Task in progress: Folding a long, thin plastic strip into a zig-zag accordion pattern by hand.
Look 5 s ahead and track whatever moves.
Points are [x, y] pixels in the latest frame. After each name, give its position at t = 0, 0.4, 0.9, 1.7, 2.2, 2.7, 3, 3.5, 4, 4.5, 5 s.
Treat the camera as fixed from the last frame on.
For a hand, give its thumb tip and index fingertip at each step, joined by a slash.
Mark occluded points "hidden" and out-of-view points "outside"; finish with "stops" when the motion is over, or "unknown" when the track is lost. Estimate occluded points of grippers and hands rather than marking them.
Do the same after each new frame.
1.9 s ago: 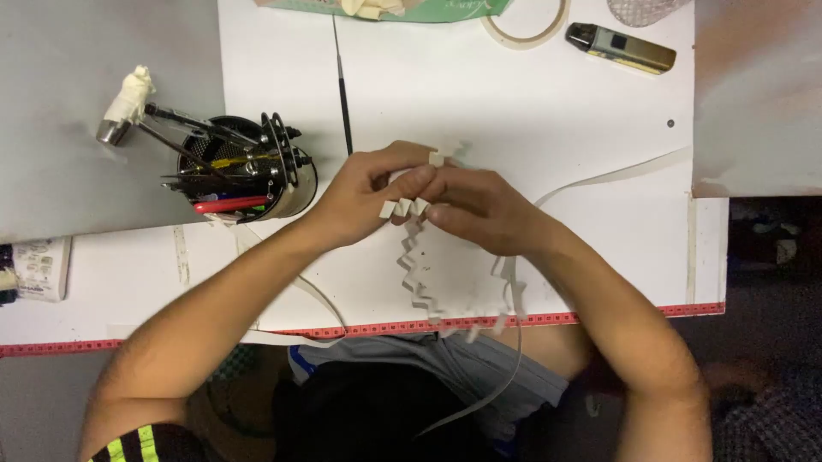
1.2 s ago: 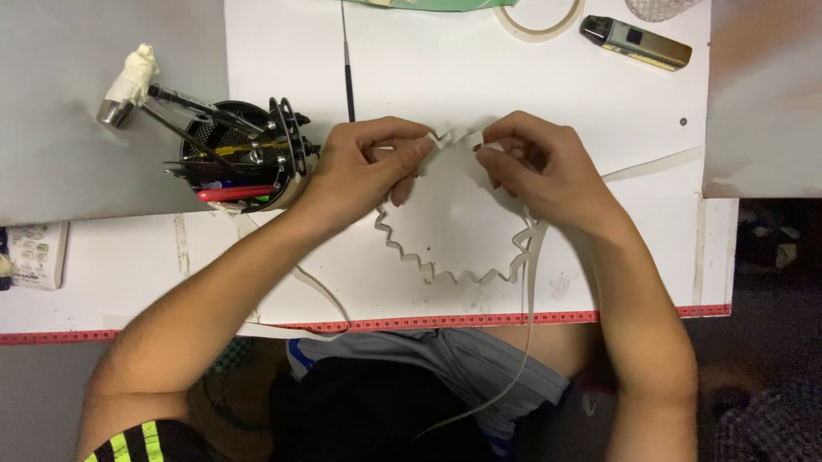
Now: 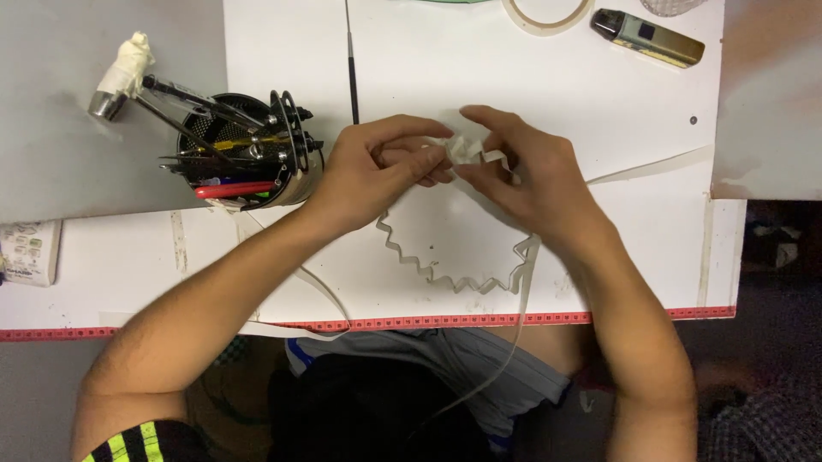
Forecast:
white zig-zag folded plastic strip: [456, 284] [456, 286] [456, 290] [457, 289] [496, 217] [519, 196] [522, 202] [512, 249] [506, 247] [501, 258] [463, 220]
left hand: [443, 153]/[449, 131] [449, 155]/[454, 128] [437, 155]/[446, 144] [438, 148]/[451, 146] [394, 131]/[387, 121] [401, 147]/[388, 149] [420, 142]/[387, 170] [445, 159]/[441, 158] [451, 178]/[460, 161] [427, 159]/[446, 154] [421, 129]/[426, 121]
right hand: [463, 170]/[469, 115] [463, 148]/[461, 134] [450, 150]/[453, 148] [449, 157]/[449, 148] [510, 132]/[523, 97] [536, 101]/[535, 92] [528, 111]/[536, 93] [502, 121]/[499, 123] [476, 137]/[470, 139] [467, 149]/[466, 124] [481, 162]/[430, 168]

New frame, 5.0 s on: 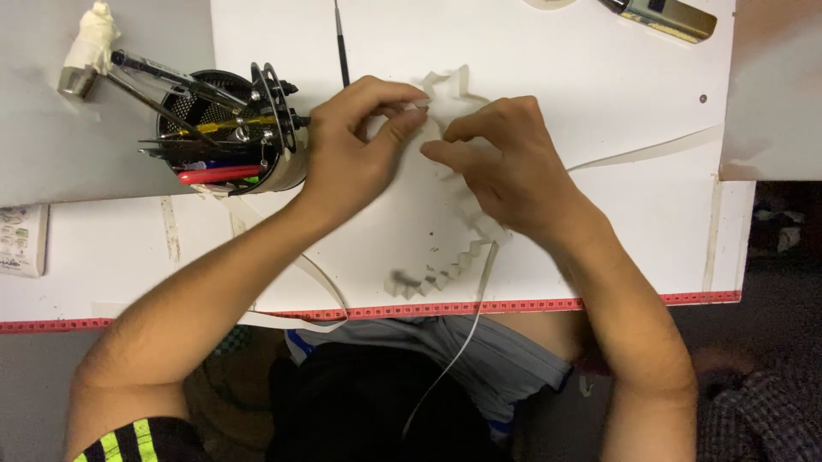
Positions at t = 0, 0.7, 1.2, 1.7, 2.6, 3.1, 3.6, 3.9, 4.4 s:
white zig-zag folded plastic strip: [465, 205] [407, 245] [408, 238] [360, 253] [389, 242] [385, 256] [420, 256] [456, 261] [467, 267]
left hand: [420, 109]/[425, 101] [450, 148]/[453, 148] [446, 156]/[457, 148] [450, 156]/[457, 139] [377, 132]/[391, 175] [391, 173]/[399, 200] [410, 166]/[441, 184] [435, 138]/[437, 109] [416, 124]/[423, 71]
right hand: [482, 145]/[430, 151] [476, 122]/[460, 121] [468, 136]/[473, 131] [462, 150]/[460, 146] [476, 133]/[458, 128] [469, 161]/[445, 118] [453, 141]/[442, 153] [446, 165]/[466, 187] [446, 161]/[463, 179]

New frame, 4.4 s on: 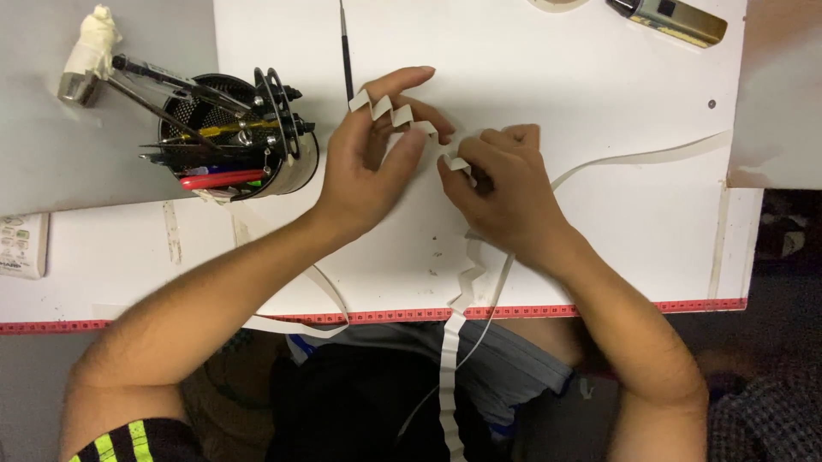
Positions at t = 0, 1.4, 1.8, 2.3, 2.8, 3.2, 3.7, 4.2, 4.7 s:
white zig-zag folded plastic strip: [470, 272] [443, 277] [446, 278] [446, 278] [445, 282] stops
left hand: [421, 128]/[428, 75] [449, 158]/[463, 126] [455, 163]/[465, 142] [454, 167]/[456, 176] [450, 164]/[447, 180] [456, 173]/[458, 182] [456, 179]/[457, 185] [448, 192]/[450, 195] [441, 185]/[438, 197]
right hand: [450, 164]/[467, 183] [465, 138]/[466, 122] [467, 139]/[469, 138] [463, 159]/[461, 162] [461, 187]/[454, 157] [471, 166]/[462, 164] [466, 165]/[460, 180] [460, 176]/[450, 184] [452, 183]/[457, 182]

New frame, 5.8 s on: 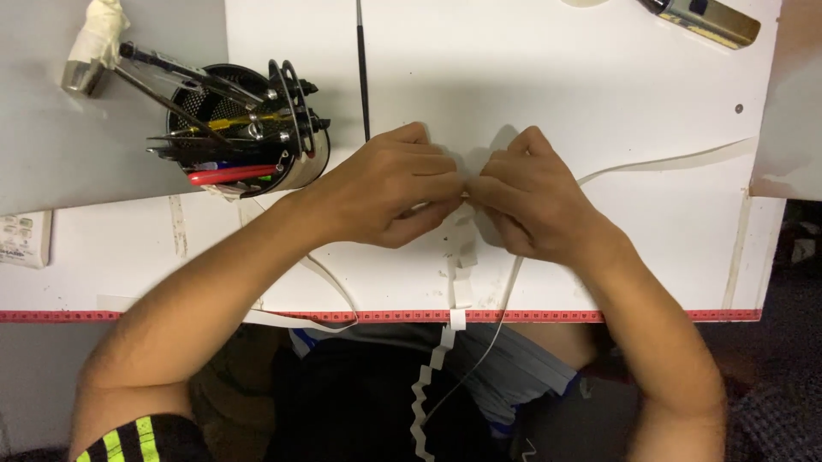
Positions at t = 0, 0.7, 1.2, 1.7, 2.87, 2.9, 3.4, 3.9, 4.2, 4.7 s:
white zig-zag folded plastic strip: [460, 295] [441, 293] [440, 294] [417, 295] [422, 294] [422, 294] [428, 295] [430, 294] [419, 287] [418, 283]
left hand: [460, 193]/[452, 209] [458, 197]/[455, 215] [469, 182]/[465, 181] [470, 184]/[479, 181] [456, 182]/[464, 185] [455, 183]/[462, 187] [455, 185]/[449, 199] [455, 176]/[459, 183] [452, 165]/[450, 173] [455, 172]/[456, 186]
right hand: [484, 190]/[470, 201] [479, 193]/[469, 214] [492, 168]/[492, 187] [480, 175]/[474, 181] [474, 179]/[469, 179] [473, 181]/[468, 180] [478, 180]/[473, 189] [473, 167]/[471, 164] [448, 192]/[454, 141] [463, 184]/[467, 170]

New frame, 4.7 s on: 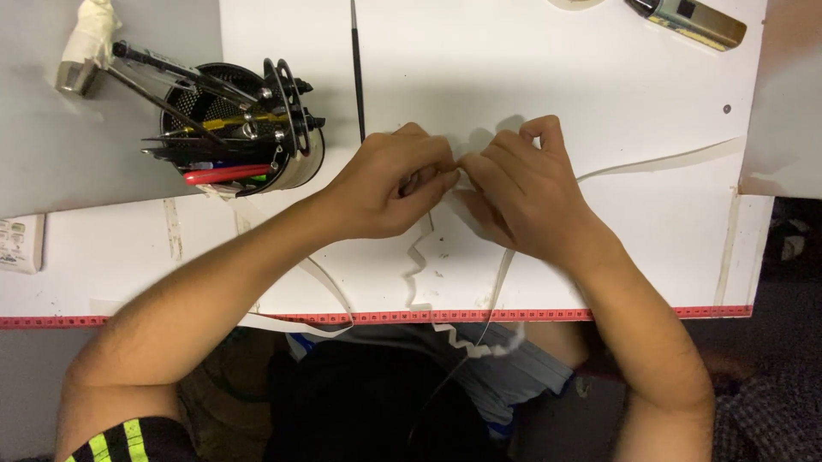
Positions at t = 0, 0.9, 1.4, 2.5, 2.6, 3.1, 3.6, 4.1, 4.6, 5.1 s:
white zig-zag folded plastic strip: [414, 282] [427, 291] [419, 301] [412, 305] [416, 305] [405, 303] [384, 303] [383, 297] [397, 280] [533, 241]
left hand: [449, 171]/[450, 185] [455, 175]/[467, 184] [461, 203]/[463, 204] [466, 238]/[481, 212] [468, 227]/[479, 204] [471, 234]/[468, 223] [452, 216]/[473, 210] [447, 208]/[466, 202] [459, 171]/[469, 133] [462, 185]/[473, 147]
right hand: [457, 183]/[461, 170] [466, 174]/[474, 179] [461, 197]/[462, 208] [468, 205]/[451, 211] [476, 206]/[459, 206] [470, 198]/[467, 205] [449, 197]/[461, 208] [452, 186]/[469, 192] [467, 182]/[466, 160] [510, 166]/[496, 172]

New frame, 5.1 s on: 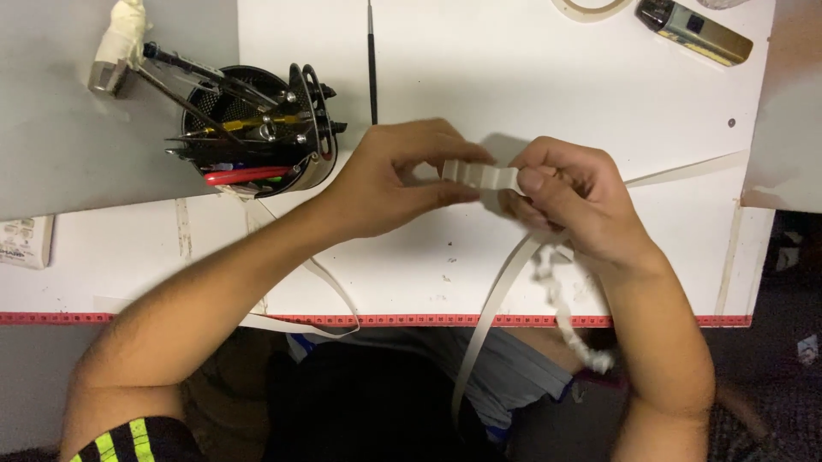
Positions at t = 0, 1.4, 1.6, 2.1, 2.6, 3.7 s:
white zig-zag folded plastic strip: [545, 250] [551, 287] [558, 290] [562, 296] [574, 303] [570, 318]
left hand: [477, 193]/[488, 156] [481, 212]/[497, 172] [482, 212]/[494, 172] [441, 202]/[465, 219] [467, 235]/[479, 229] [462, 210]/[460, 227]
right hand: [523, 176]/[509, 181] [493, 209]/[500, 219] [490, 217]/[491, 206] [478, 223]/[488, 232] [470, 232]/[476, 239] [450, 212]/[464, 221]

